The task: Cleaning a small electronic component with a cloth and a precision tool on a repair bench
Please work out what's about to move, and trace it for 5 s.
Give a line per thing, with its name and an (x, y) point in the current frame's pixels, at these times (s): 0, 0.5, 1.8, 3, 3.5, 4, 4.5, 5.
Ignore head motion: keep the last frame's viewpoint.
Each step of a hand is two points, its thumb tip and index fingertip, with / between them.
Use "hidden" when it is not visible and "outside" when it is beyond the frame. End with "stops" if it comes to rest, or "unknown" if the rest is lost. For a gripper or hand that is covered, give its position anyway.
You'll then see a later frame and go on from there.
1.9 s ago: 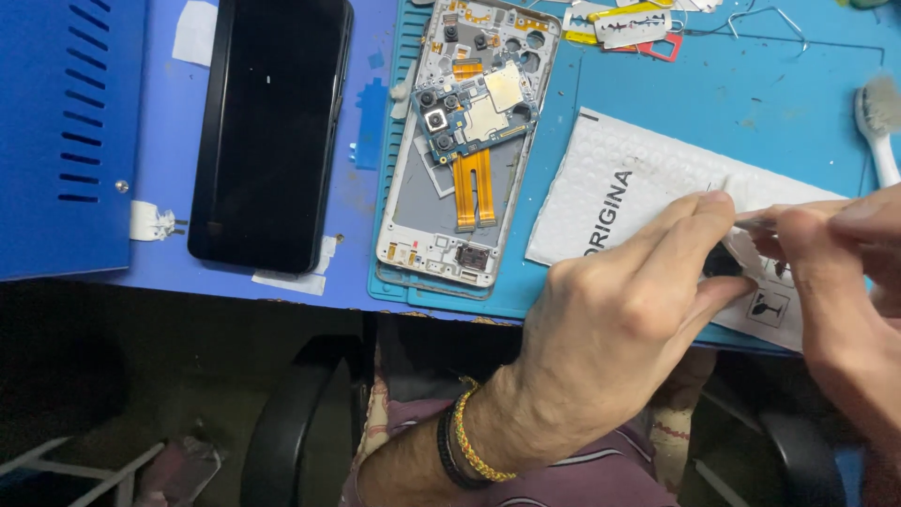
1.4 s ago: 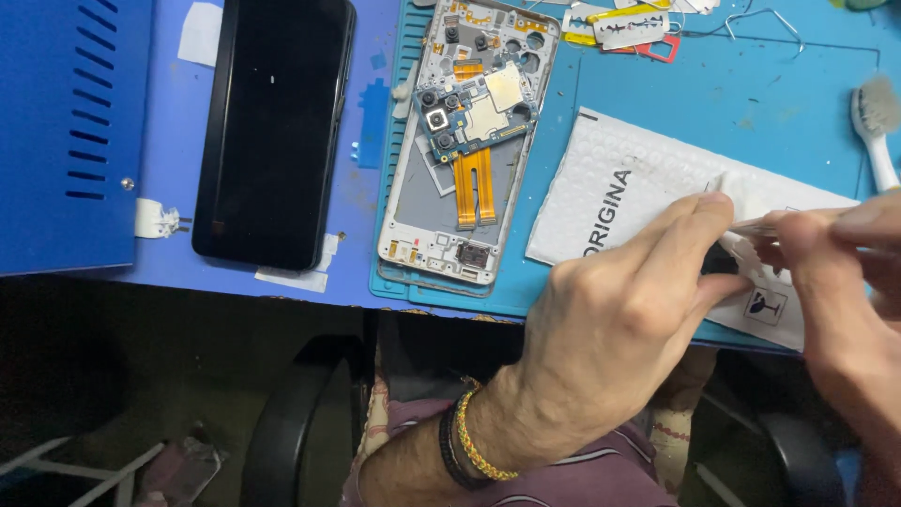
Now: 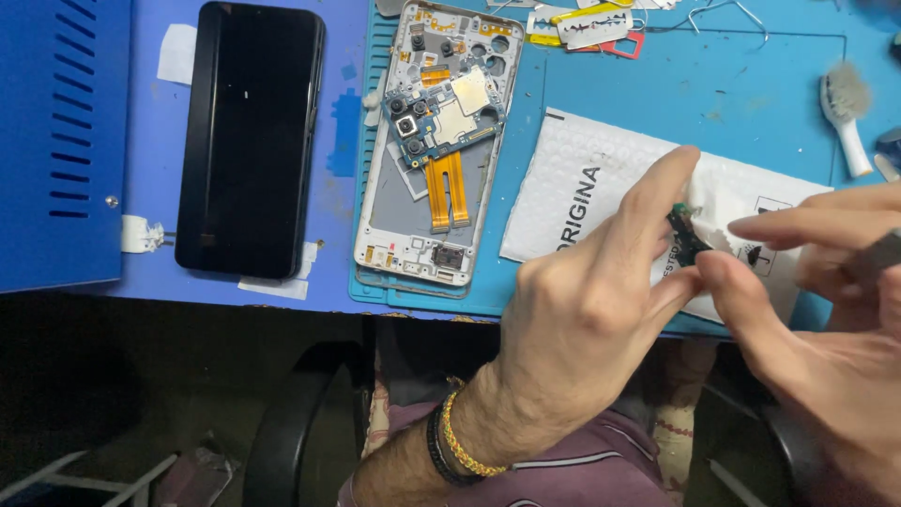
small green circuit board: (688, 235) (690, 233) (696, 220) (692, 225) (693, 226) (697, 226) (705, 228) (708, 229)
white cleaning cloth: (721, 214) (732, 203) (741, 212) (726, 213) (734, 217) (742, 200) stops
thin metal precision tool: (873, 258) hidden (789, 212) (784, 221) (793, 216) (778, 232) (754, 257) (734, 257)
left hand: (706, 263)/(684, 163) (722, 267)/(678, 154) (723, 282)/(693, 144) (724, 278)/(688, 177) (723, 277)/(694, 181) (734, 264)/(686, 183) (727, 257)/(693, 191) (720, 248)/(698, 189)
right hand: (716, 250)/(751, 215) (784, 205)/(779, 212) (791, 221)/(780, 210) (791, 232)/(771, 219) (829, 250)/(818, 225) (868, 341)/(831, 295) (795, 271)/(829, 280) (766, 273)/(798, 276)

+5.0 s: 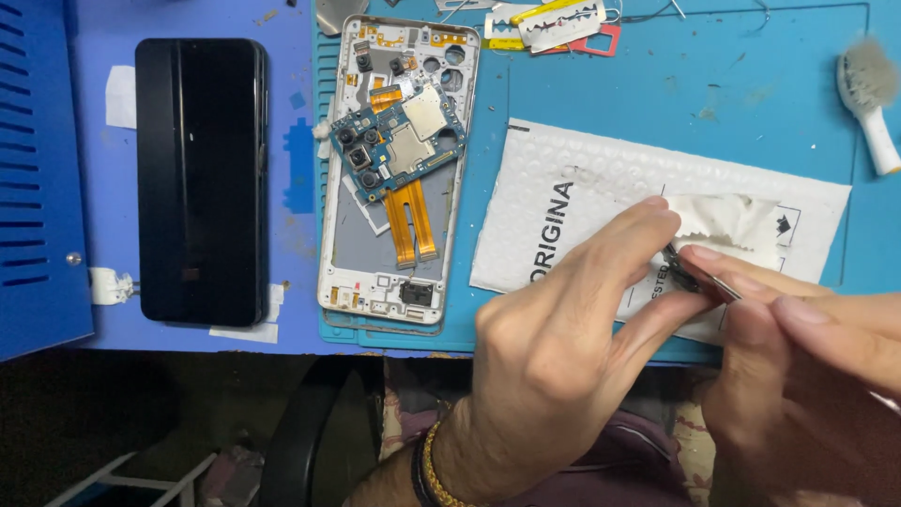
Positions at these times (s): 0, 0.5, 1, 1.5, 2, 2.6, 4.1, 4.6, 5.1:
thin metal precision tool: (722, 286) (715, 288) (712, 284) (728, 292) (716, 287) (740, 301) (754, 300) (738, 304) (730, 299)
left hand: (698, 287)/(666, 225) (692, 288)/(677, 225) (686, 281)/(613, 213) (692, 282)/(619, 210) (688, 283)/(617, 220) (715, 321)/(585, 172) (734, 342)/(579, 155) (722, 329)/(574, 173) (701, 300)/(586, 195)
right hand: (760, 304)/(795, 313) (754, 294)/(734, 300) (743, 289)/(754, 320) (769, 314)/(803, 321) (737, 299)/(739, 300) (774, 332)/(817, 329) (724, 422)/(832, 331) (772, 322)/(803, 333) (774, 320)/(798, 332)

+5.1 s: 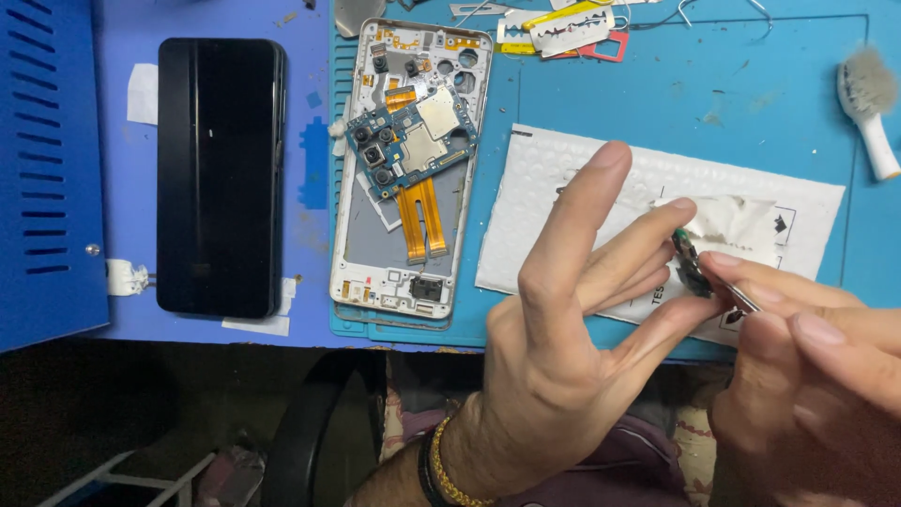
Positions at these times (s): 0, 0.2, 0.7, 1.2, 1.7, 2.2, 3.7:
small green circuit board: (690, 263) (692, 263) (693, 266) (701, 271) (691, 261) (709, 277) (693, 264)
thin metal precision tool: (741, 297) (745, 300) (738, 287) (772, 302) (742, 297) (748, 295) (742, 290)
left hand: (714, 296)/(607, 191) (709, 284)/(613, 216) (714, 288)/(613, 222) (745, 327)/(590, 163) (708, 284)/(608, 209) (739, 321)/(614, 178) (708, 277)/(637, 244)
right hand: (784, 318)/(808, 330) (786, 313)/(807, 332) (776, 296)/(802, 322) (810, 344)/(843, 330) (769, 302)/(779, 309) (781, 315)/(826, 325) (774, 317)/(811, 334)

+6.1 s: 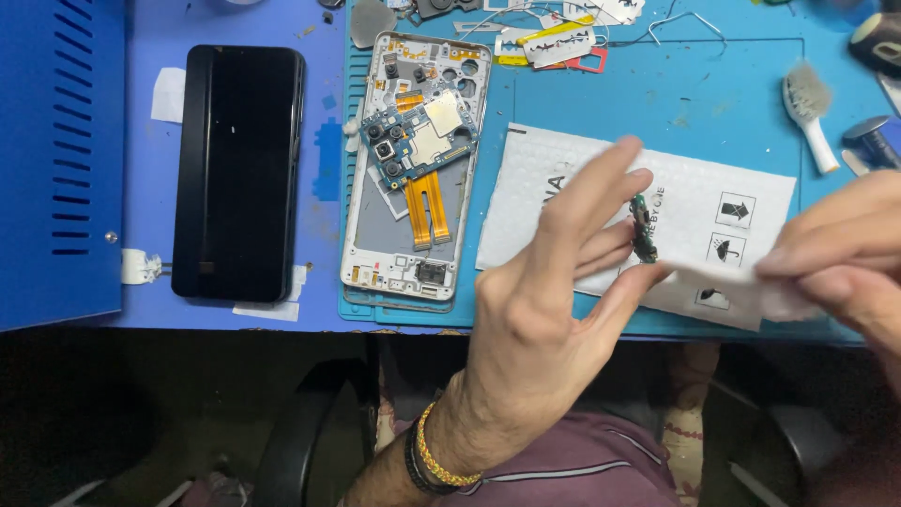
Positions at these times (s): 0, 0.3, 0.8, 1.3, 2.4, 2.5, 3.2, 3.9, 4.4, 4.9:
small green circuit board: (642, 230) (644, 222) (646, 210) (643, 206) hidden hidden (646, 224) hidden hidden hidden
white cleaning cloth: (732, 292) (640, 266) (651, 264) (662, 247) (652, 252) (649, 251) (647, 251) (643, 247) (629, 244) (634, 250)
thin metal precision tool: hidden hidden (773, 238) (812, 325) (727, 259) (725, 257) (722, 259) (706, 257) (693, 241) (686, 233)
left hand: (668, 265)/(619, 167) (611, 279)/(645, 202) (623, 278)/(660, 217) (640, 256)/(657, 220) (596, 273)/(653, 196) (603, 269)/(653, 197) (608, 258)/(650, 195) (631, 266)/(640, 196) (638, 266)/(629, 196) (640, 282)/(626, 196)
right hand: (817, 270)/(772, 258) (675, 215)/(676, 197) (670, 205)/(679, 193) (808, 302)/(762, 270) (754, 247)/(780, 257) (753, 249)/(777, 258) (758, 256)/(781, 263) (728, 250)/(767, 279) (722, 233)/(752, 250) (717, 216)/(727, 234)

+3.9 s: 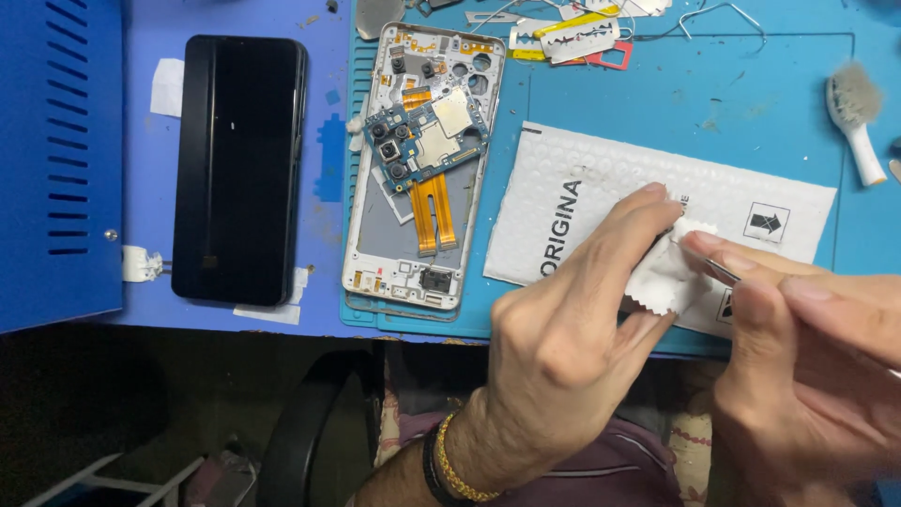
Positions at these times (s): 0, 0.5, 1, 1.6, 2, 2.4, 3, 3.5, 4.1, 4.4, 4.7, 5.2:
thin metal precision tool: (734, 276) (721, 258) (712, 248) (716, 248) (709, 237) (717, 251) (711, 241) (726, 246) (732, 257) (727, 266) (732, 259) (726, 274)
left hand: (650, 283)/(665, 212) (659, 284)/(653, 211) (659, 299)/(650, 211) (662, 284)/(646, 205) (665, 288)/(651, 206) (656, 285)/(649, 207) (653, 289)/(648, 209) (660, 285)/(652, 208) (657, 283)/(663, 208) (666, 269)/(663, 210) (653, 274)/(663, 211) (640, 285)/(659, 209)
right hand: (758, 270)/(802, 304) (754, 252)/(787, 273) (748, 232)/(758, 253) (749, 240)/(775, 240) (752, 219)/(762, 226) (745, 237)/(760, 239) (760, 220)/(753, 233) (796, 234)/(745, 250) (774, 238)/(728, 243) (772, 251)/(720, 251) (776, 245)/(720, 252) (770, 261)/(747, 277)

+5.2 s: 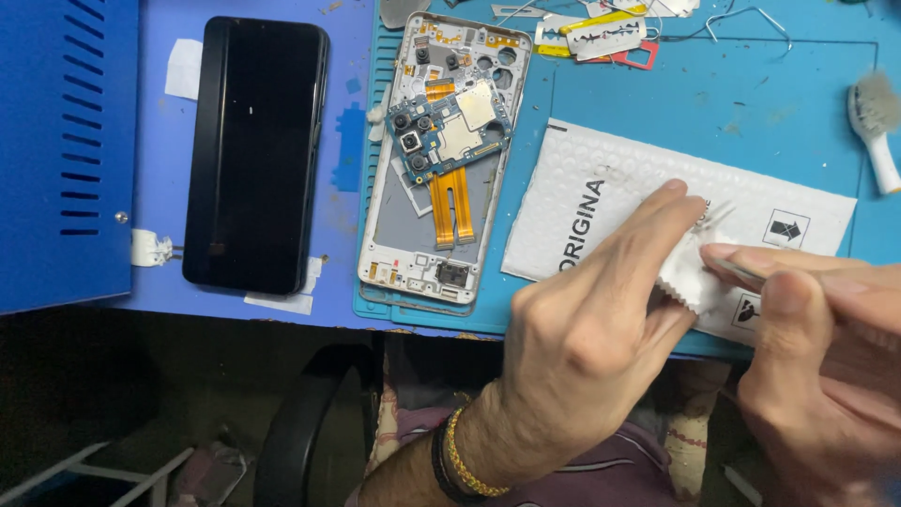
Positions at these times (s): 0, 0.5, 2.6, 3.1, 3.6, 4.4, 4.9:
white cleaning cloth: (691, 265) (704, 270) (700, 272) (691, 277) (689, 281) stops
thin metal precision tool: (746, 275) hidden (882, 264) (790, 274) (774, 268) (770, 271) (755, 263)
left hand: (661, 284)/(688, 207) (676, 271)/(694, 209) (665, 289)/(702, 231) (694, 275)/(694, 211) (655, 286)/(690, 216) (657, 297)/(692, 214) (664, 295)/(688, 213)
right hand: (793, 263)/(767, 278) (848, 238)/(816, 198) outside/(814, 250) (883, 279)/(835, 278) (856, 273)/(870, 286) (841, 270)/(841, 281) (814, 266)/(841, 282)

